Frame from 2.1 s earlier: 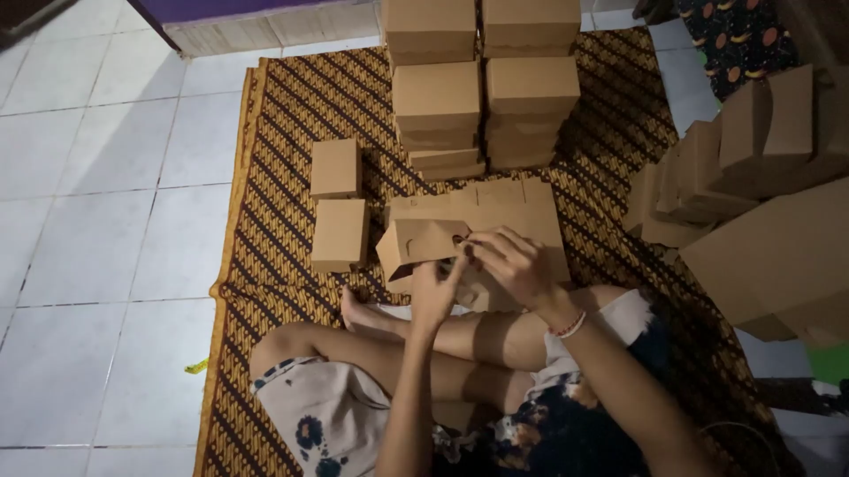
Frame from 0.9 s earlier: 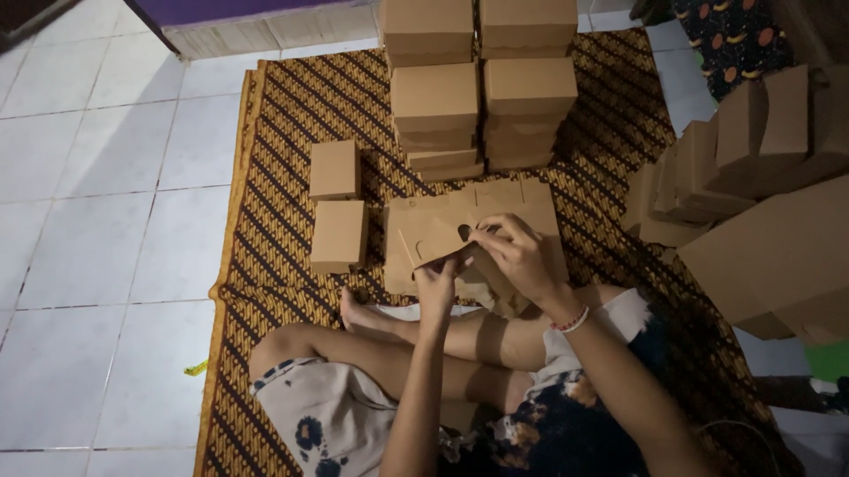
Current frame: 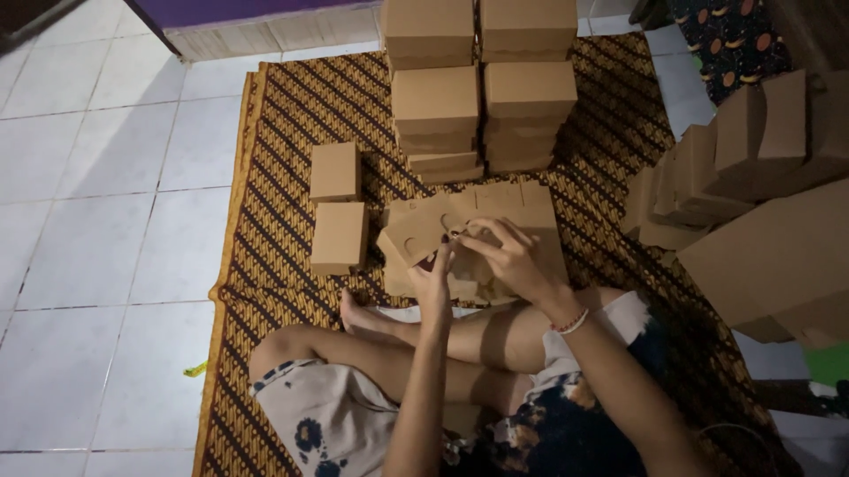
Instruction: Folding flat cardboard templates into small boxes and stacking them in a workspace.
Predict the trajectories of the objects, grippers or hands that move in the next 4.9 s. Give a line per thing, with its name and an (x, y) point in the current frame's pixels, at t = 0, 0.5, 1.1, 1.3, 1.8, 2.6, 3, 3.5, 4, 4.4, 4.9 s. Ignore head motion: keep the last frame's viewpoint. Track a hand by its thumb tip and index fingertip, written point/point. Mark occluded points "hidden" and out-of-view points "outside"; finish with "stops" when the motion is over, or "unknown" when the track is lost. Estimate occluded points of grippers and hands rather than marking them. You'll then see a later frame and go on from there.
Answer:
brown cardboard box: (440, 238) (413, 236) (461, 229) (492, 236) (474, 248) (487, 227) (463, 221) (424, 243) (420, 244) (427, 243) (452, 235)
left hand: (453, 241)/(419, 229) (372, 250)/(376, 242) (397, 257)/(409, 245) (418, 256)/(430, 243) (435, 227)/(405, 195) (350, 246)/(370, 225) (376, 285)/(410, 262) (407, 243)/(384, 236) (380, 238)/(378, 243) (392, 249)/(373, 237) (384, 225)/(357, 187)
right hand: (477, 238)/(461, 239) (521, 229)/(495, 193) (496, 205)/(501, 163) (545, 200)/(530, 169) (537, 210)/(527, 176) (552, 188)/(555, 166) (525, 190)/(540, 171) (484, 242)/(465, 200) (484, 257)/(456, 215) (461, 283)/(459, 215) (484, 280)/(495, 214)

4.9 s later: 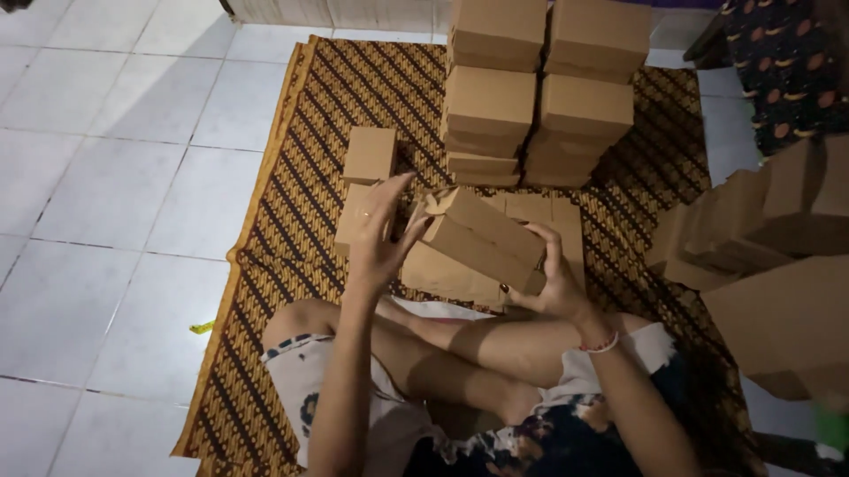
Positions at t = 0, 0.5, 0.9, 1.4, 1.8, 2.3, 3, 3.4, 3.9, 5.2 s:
brown cardboard box: (483, 240) (486, 242) (485, 241) (488, 242) (490, 241) (489, 239) (488, 237) (489, 237) (490, 240) (474, 223)
left hand: (426, 217)/(412, 174) (438, 218)/(445, 199) (439, 209)/(446, 193) (435, 212)/(447, 194) (438, 205)/(451, 191) (435, 203)/(442, 192) (446, 204)/(448, 192) (439, 203)/(447, 197) (429, 209)/(442, 197) (439, 248)/(421, 232)
right hand: (507, 290)/(530, 226) (511, 290)/(532, 231) (511, 290)/(531, 229) (512, 292)/(529, 227) (513, 289)/(528, 222) (513, 289)/(526, 223) (513, 288)/(526, 221) (512, 293)/(526, 224) (515, 291)/(527, 223) (518, 233)/(524, 204)

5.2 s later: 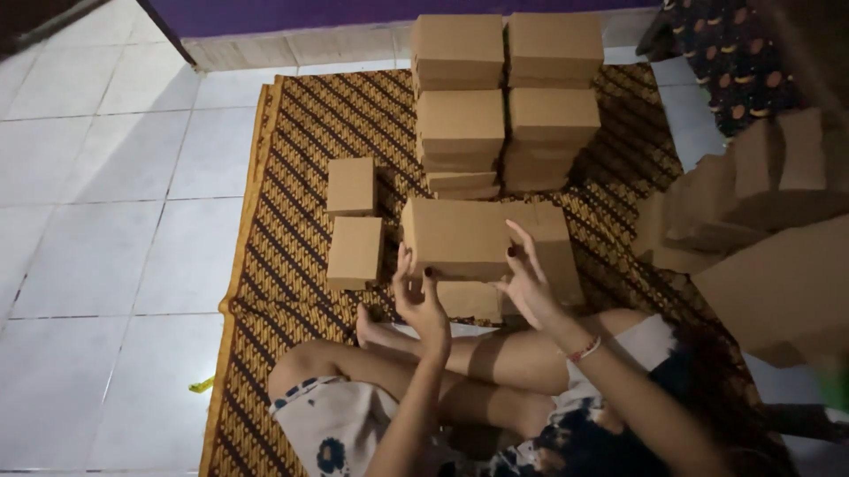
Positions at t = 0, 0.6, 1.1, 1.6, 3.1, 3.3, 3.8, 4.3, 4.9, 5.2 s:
brown cardboard box: (459, 238) (464, 119) (459, 111) (462, 104) stops
die-cut cardboard box template: (488, 285) (488, 285) (488, 285) (488, 285) (488, 285) (486, 267) (473, 266) (455, 272) (466, 269) (484, 270)
left hand: (427, 268)/(408, 255) (467, 291)/(464, 260) (468, 291)/(474, 276) (471, 293)/(479, 280) (433, 286)/(435, 273) (429, 289)/(432, 276) (433, 283)/(435, 276) (451, 276)/(437, 251) (431, 280)/(442, 247) (429, 269)/(445, 237)
right hand: (502, 243)/(504, 214) (512, 117)/(522, 107) (502, 105)/(514, 110) (493, 119)/(520, 93) (546, 264)/(565, 262) (544, 273)/(563, 270) (522, 256)/(526, 254) (457, 301)/(451, 287) (525, 233)/(516, 191) (530, 226)/(527, 211)

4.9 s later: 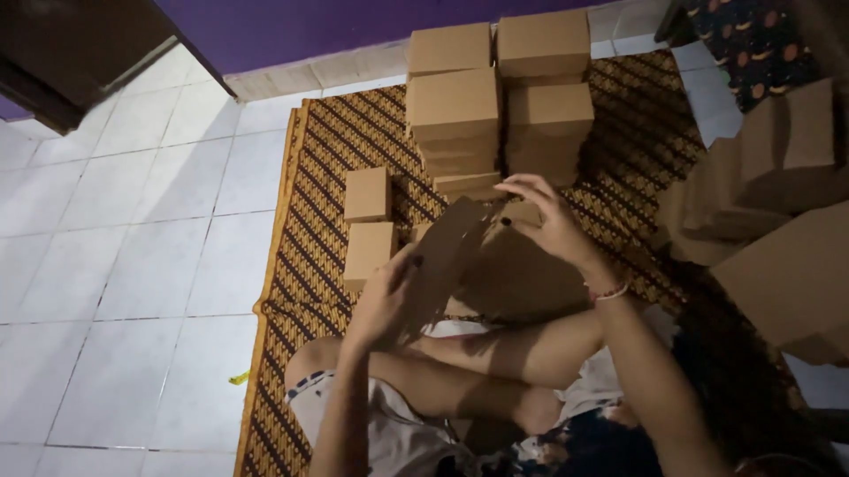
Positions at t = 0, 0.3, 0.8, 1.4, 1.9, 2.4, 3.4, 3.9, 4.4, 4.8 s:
die-cut cardboard box template: (451, 262) (469, 263) (490, 256) (491, 241) (476, 238) (472, 238) (466, 236) (464, 230) (454, 248) (462, 252)
left hand: (415, 273)/(426, 243) (409, 262)/(423, 232) (415, 222)/(422, 263) (449, 251)/(448, 232) (473, 245)/(465, 231) (478, 243)/(468, 227) (480, 244)/(477, 222) (409, 245)/(394, 232) (495, 274)/(476, 269) (497, 289)/(477, 268)
right hand: (510, 225)/(496, 185) (518, 218)/(514, 204) (507, 221)/(499, 217) (502, 210)/(501, 205) (487, 220)/(490, 216) (489, 221)/(490, 217) (498, 225)/(499, 228) (532, 201)/(532, 195) (472, 259)/(470, 229) (464, 261)/(466, 258)

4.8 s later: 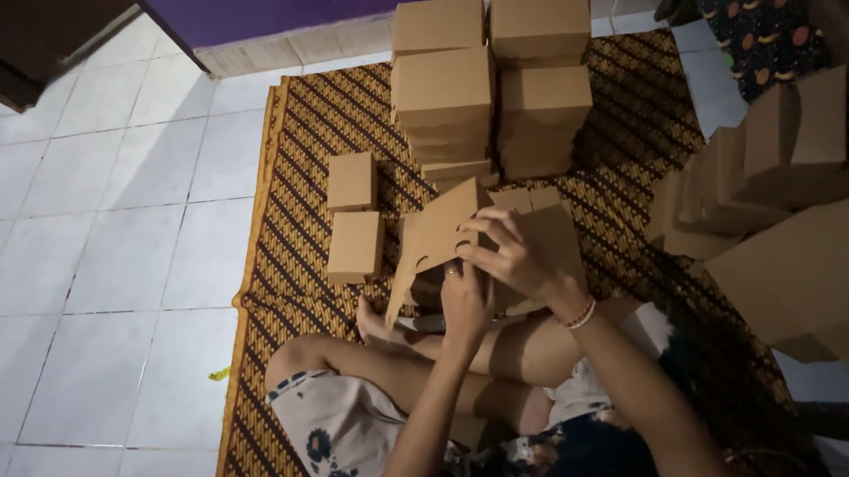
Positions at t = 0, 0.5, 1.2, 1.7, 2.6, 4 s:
die-cut cardboard box template: (458, 245) (461, 255) (448, 251) (448, 250) (449, 251) (458, 271)
left hand: (492, 279)/(473, 257) (487, 255)/(487, 259) (471, 239)/(476, 241) (470, 238)/(476, 239) (454, 240)/(462, 240) (402, 245)/(429, 263)
right hand: (459, 251)/(461, 248) (481, 220)/(491, 222) (484, 231)/(489, 233) (485, 233)/(489, 235) (476, 241)/(486, 242) (459, 263)/(454, 268)

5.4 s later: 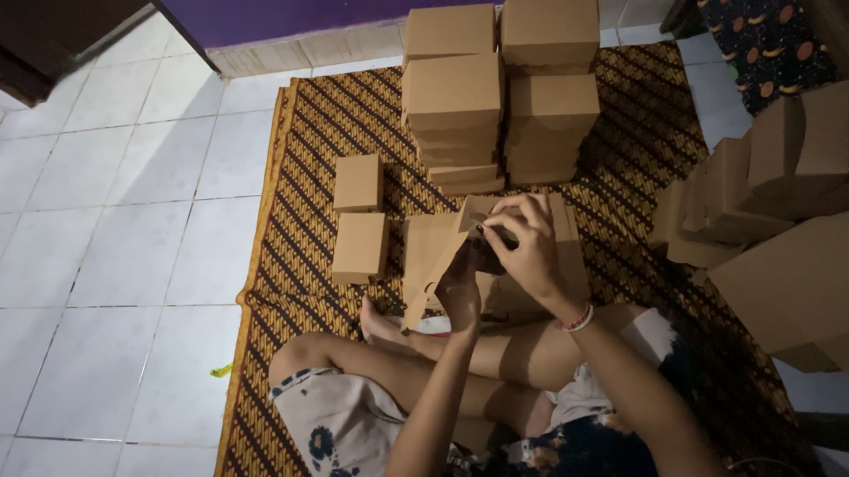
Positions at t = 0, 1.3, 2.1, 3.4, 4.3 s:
left hand: (477, 248)/(466, 245) (477, 242)/(468, 239) (483, 264)/(478, 261) (465, 238)/(463, 232) (469, 241)/(458, 226)
right hand: (486, 225)/(488, 228) (480, 234)/(482, 234) (450, 266)/(455, 266) (480, 222)/(484, 225) (475, 227)/(482, 229)

